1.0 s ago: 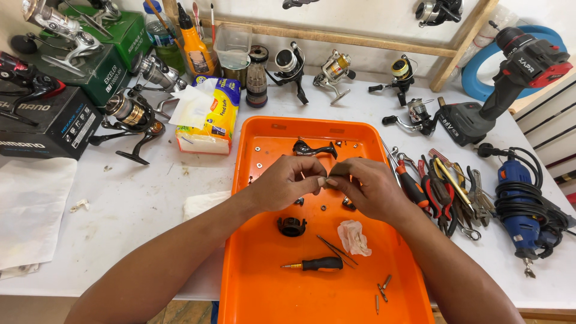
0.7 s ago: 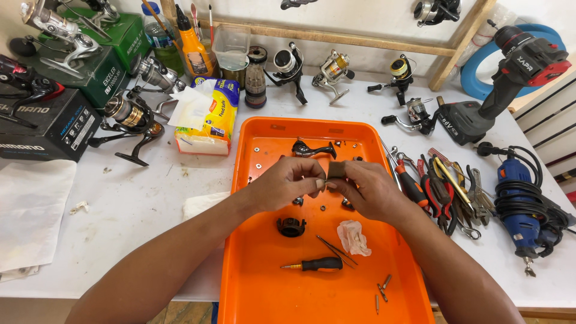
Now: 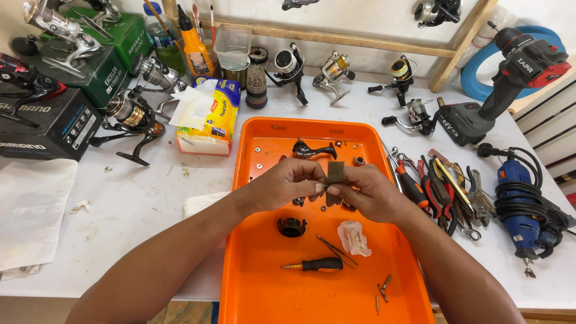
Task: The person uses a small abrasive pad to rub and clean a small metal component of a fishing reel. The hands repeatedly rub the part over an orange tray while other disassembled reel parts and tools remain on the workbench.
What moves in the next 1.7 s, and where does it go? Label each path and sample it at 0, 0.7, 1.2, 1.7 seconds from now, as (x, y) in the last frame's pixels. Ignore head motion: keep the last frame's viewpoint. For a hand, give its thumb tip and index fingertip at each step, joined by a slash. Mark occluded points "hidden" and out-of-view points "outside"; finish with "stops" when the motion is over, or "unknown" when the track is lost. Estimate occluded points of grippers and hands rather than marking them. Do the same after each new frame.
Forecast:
small dark abrasive pad: (335, 180) (336, 176) (350, 165) (340, 176)
right hand: (330, 189)/(320, 192) (328, 182)/(332, 196) (343, 160)/(344, 188) (331, 174)/(335, 194)

